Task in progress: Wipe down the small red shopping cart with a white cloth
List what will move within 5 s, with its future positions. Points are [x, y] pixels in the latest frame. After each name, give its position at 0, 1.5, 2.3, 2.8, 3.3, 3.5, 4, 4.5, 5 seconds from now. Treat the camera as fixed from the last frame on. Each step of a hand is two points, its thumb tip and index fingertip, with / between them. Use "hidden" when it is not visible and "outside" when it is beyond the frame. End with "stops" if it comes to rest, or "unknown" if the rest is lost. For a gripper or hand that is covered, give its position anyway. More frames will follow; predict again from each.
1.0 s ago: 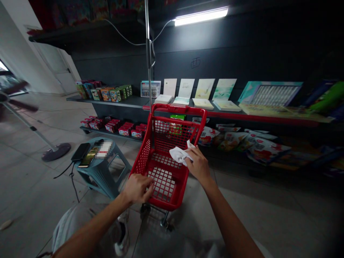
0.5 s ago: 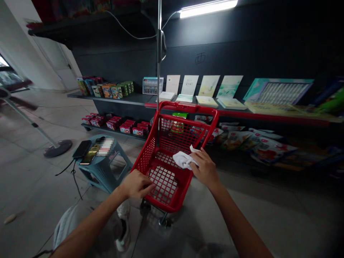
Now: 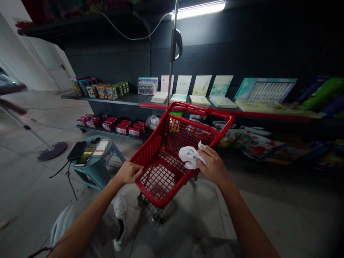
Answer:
small red shopping cart: [172, 159] [185, 143] [183, 147] [182, 146] [184, 144] stops
white cloth: [190, 156] [174, 152] [196, 143] [217, 138] [205, 153] [187, 156] [148, 164] [194, 156] [190, 160]
left hand: [143, 169]/[138, 176] [158, 169]/[154, 167] [154, 166]/[152, 162] [147, 160]/[150, 154] [148, 162]/[151, 160] [146, 160]/[151, 158] [144, 159]/[149, 155] [143, 157]/[147, 153] [146, 160]/[150, 156]
right hand: [198, 159]/[194, 155] [180, 153]/[179, 153] [196, 142]/[198, 139] [218, 145]/[222, 138] [199, 154]/[203, 152] [184, 157]/[188, 153] [154, 171]/[150, 163] [201, 159]/[201, 152] [189, 162]/[191, 158]

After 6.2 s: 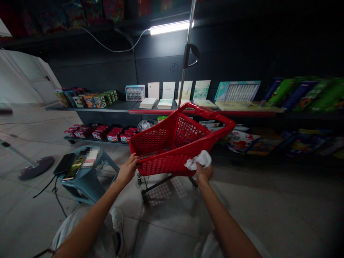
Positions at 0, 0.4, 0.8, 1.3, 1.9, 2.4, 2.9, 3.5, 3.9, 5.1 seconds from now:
small red shopping cart: [172, 145] [171, 145] [172, 145] [171, 145] [170, 145] [166, 144] [162, 143] [161, 140] [158, 142] [150, 143]
white cloth: [198, 161] [170, 165] [149, 171] [173, 165] [204, 156] [185, 162] [179, 155] [183, 132] [173, 136] [160, 145]
left hand: [138, 165]/[141, 162] [134, 164]/[140, 159] [138, 167]/[141, 159] [137, 164]/[139, 159] [136, 162]/[137, 157] [140, 163]/[142, 150] [144, 156]/[143, 143] [149, 153]/[149, 139] [150, 154]/[145, 140] [153, 161]/[137, 143]
right hand: [196, 162]/[202, 159] [167, 168]/[169, 166] [147, 174]/[149, 171] unknown

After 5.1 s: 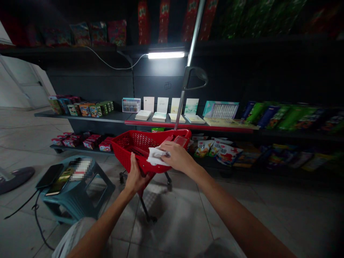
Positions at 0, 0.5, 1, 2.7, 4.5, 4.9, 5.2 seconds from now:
small red shopping cart: [147, 154] [147, 154] [148, 154] [157, 157] [149, 163] [148, 163] [150, 165]
white cloth: [156, 156] [158, 147] hidden hidden [171, 148] [165, 152] [162, 155]
right hand: [163, 156]/[157, 153] [164, 144]/[160, 141] unknown

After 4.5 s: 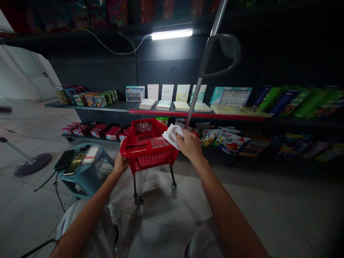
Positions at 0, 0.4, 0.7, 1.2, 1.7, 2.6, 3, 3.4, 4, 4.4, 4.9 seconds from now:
small red shopping cart: [152, 149] [151, 148] [152, 150] [148, 150] [143, 149] [150, 148] [154, 149] [154, 144] [151, 148] [150, 150] [151, 151]
white cloth: [173, 135] [167, 138] [164, 141] [159, 153] [155, 159] [147, 143] [143, 136] [143, 153] [143, 146] [171, 149] [185, 150]
right hand: [178, 135]/[177, 132] [174, 139]/[173, 136] [170, 141]/[169, 138] [167, 152]/[161, 147] [162, 156]/[157, 150] unknown

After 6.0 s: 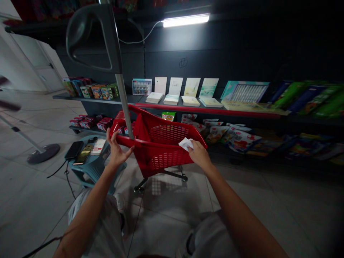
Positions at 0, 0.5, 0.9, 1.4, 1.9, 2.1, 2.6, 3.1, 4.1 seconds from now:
white cloth: [185, 144] [156, 142] [172, 144] [189, 143] [171, 141] [162, 140] [168, 143] [190, 145] [188, 144]
left hand: [135, 147]/[119, 131] [138, 147]/[122, 133] [137, 148]/[123, 135] [137, 146]/[127, 135] [134, 142]/[126, 131] [133, 142]/[128, 131] [132, 141]/[126, 130] [131, 142]/[126, 130] [129, 142]/[126, 130]
right hand: [189, 147]/[188, 141] [156, 146]/[155, 137] [173, 147]/[170, 139] [190, 146]/[189, 140] [171, 142]/[171, 139] [163, 142]/[161, 138] [173, 145]/[168, 137] [194, 148]/[191, 140] [192, 146]/[189, 140]

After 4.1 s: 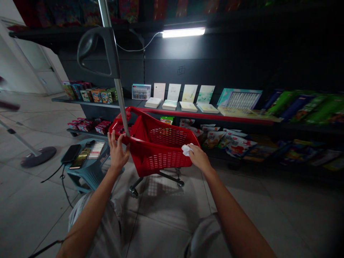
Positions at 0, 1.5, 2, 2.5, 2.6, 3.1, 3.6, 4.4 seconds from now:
small red shopping cart: [156, 145] [155, 145] [155, 145] [159, 144] [160, 144] [165, 145] stops
white cloth: [187, 149] [170, 149] [194, 151] [187, 152] [184, 153] [169, 158] [189, 153] [158, 157]
left hand: [128, 146]/[125, 134] [127, 147]/[122, 133] [129, 144]/[123, 133] [136, 145]/[132, 136] [137, 144]/[134, 136] [140, 145]/[137, 137] [140, 147]/[137, 137] [154, 155]/[157, 145]
right hand: [190, 151]/[187, 145] [171, 150]/[169, 146] [195, 154]/[194, 148] [186, 148]/[189, 147] unknown

